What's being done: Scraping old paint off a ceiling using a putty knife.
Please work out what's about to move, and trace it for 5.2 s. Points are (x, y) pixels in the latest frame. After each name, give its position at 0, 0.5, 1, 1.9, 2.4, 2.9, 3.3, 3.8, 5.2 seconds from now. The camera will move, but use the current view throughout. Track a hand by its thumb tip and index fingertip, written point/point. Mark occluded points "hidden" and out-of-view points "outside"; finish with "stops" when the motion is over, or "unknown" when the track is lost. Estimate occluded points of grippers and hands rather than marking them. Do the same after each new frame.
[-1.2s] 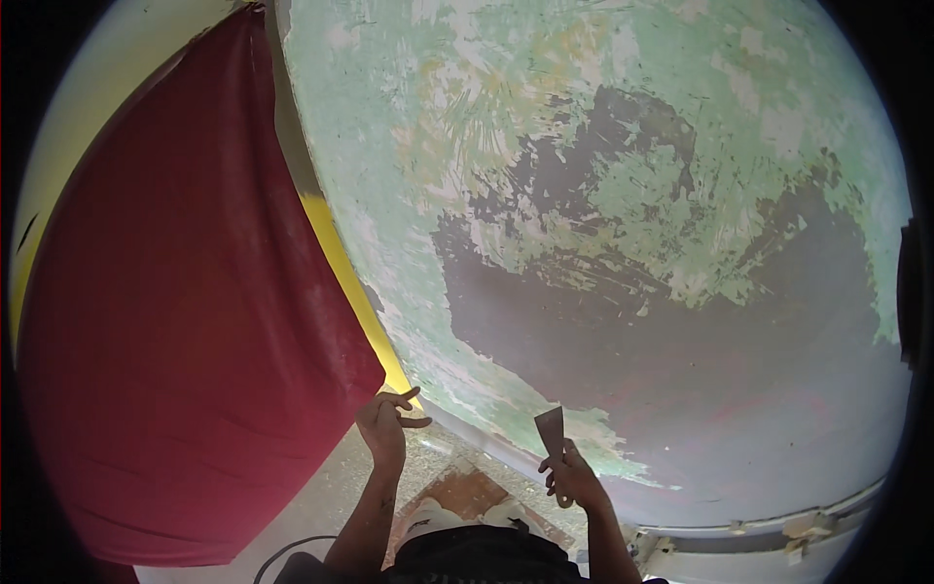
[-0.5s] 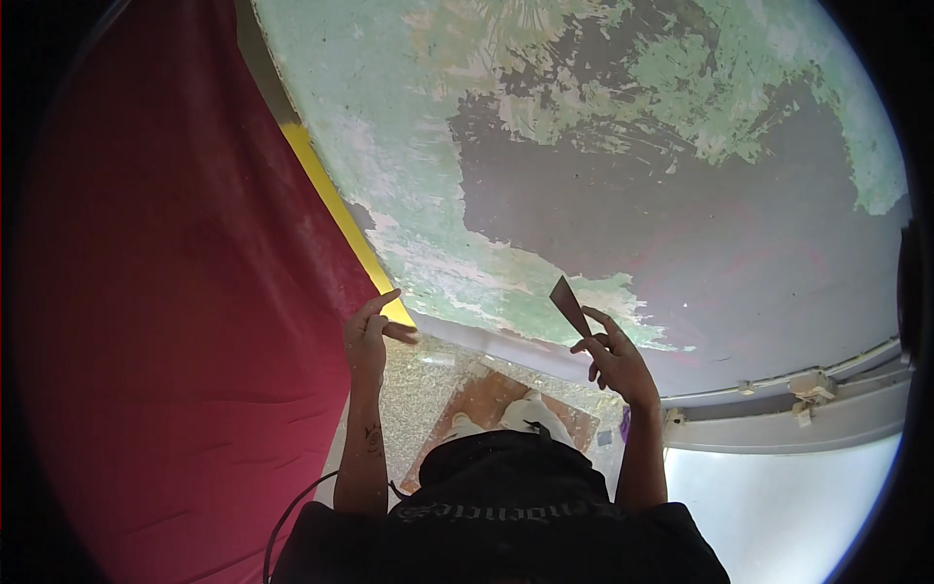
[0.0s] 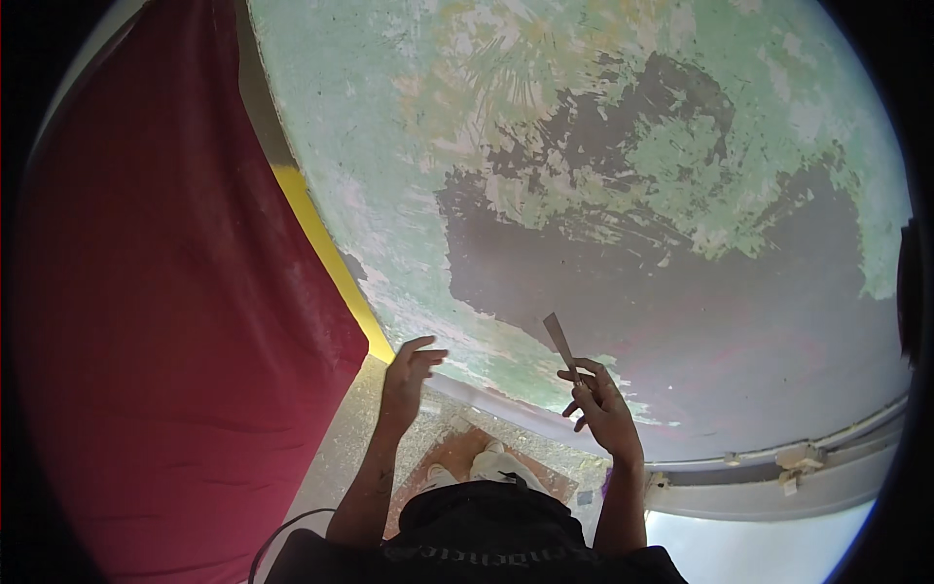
putty knife with wooden handle: (569, 361) (580, 299) (535, 263) (433, 240) (547, 289) (542, 265) (530, 207) (515, 241) (561, 344)
left hand: (427, 358)/(433, 341) (563, 305)/(566, 307) (545, 276)/(549, 283) (443, 278)/(458, 293) (556, 311)/(553, 329) (541, 265)/(557, 289) (535, 212)/(562, 215) (531, 247)/(545, 245) (546, 336)/(555, 352)
right hand: (578, 387)/(575, 364) (585, 324)/(580, 296) (547, 303)/(542, 270) (459, 330)/(455, 298) (557, 338)/(553, 313) (561, 297)/(556, 274) (558, 230)/(545, 200) (527, 247)/(516, 229) (572, 372)/(572, 335)

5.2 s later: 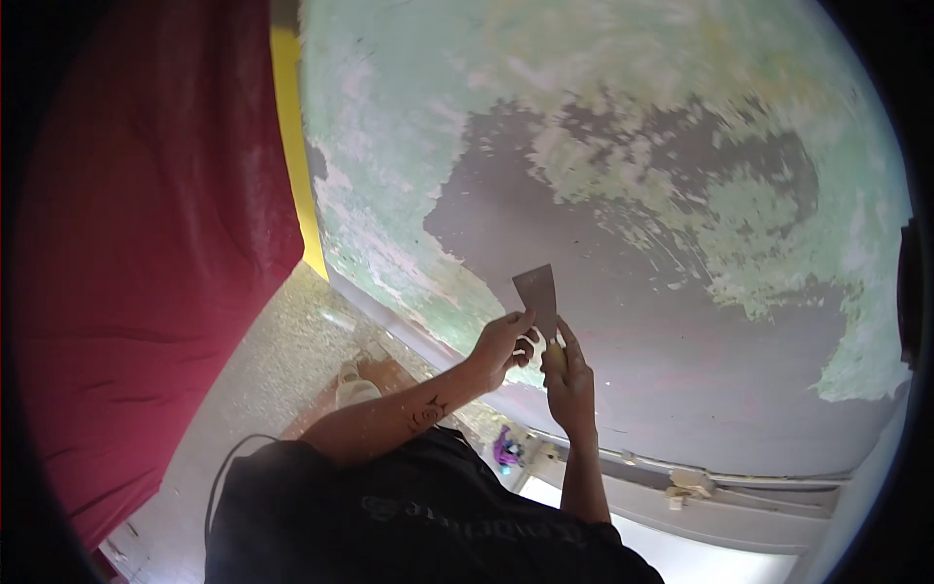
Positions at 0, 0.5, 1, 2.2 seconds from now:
putty knife with wooden handle: (546, 321) (577, 355) (569, 280) (539, 225)
left hand: (531, 308)/(534, 326) (564, 351)/(570, 365) (556, 278)/(592, 301) (527, 217)/(546, 243)
right hand: (553, 355)/(562, 317) (585, 383)/(583, 357) (582, 324)/(584, 290) (552, 258)/(548, 225)

